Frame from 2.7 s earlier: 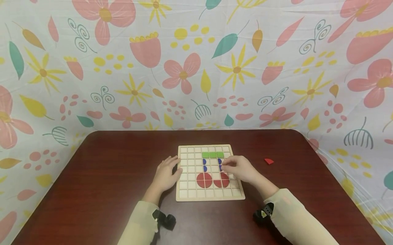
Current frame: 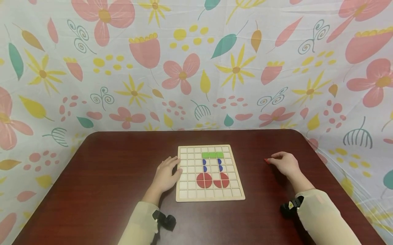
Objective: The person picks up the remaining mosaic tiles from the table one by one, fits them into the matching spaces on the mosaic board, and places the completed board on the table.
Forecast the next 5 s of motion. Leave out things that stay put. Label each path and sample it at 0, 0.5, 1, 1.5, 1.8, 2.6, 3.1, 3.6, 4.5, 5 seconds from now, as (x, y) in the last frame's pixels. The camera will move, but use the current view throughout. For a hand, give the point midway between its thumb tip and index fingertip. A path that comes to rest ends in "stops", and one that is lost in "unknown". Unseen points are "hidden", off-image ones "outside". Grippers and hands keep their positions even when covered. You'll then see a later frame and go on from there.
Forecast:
red quarter-circle tile: (268, 161) (268, 161) (268, 161) (262, 160) (259, 160) (251, 161) (246, 162) (241, 163) (232, 166) (230, 167)
right hand: (275, 158) (275, 162) (274, 160) (268, 158) (265, 157) (258, 159) (254, 158) (248, 159) (239, 162) (236, 163)

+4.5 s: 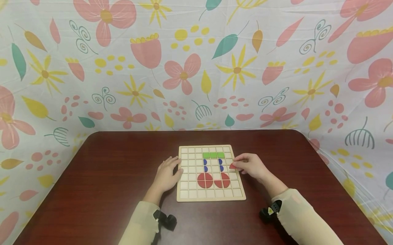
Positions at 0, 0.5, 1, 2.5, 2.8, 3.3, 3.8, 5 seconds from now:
red quarter-circle tile: (233, 166) (231, 167) (229, 168) (224, 171) (222, 172) (219, 175) stops
right hand: (239, 162) (237, 164) (235, 164) (229, 167) (227, 168) (225, 171) (223, 173) (223, 177)

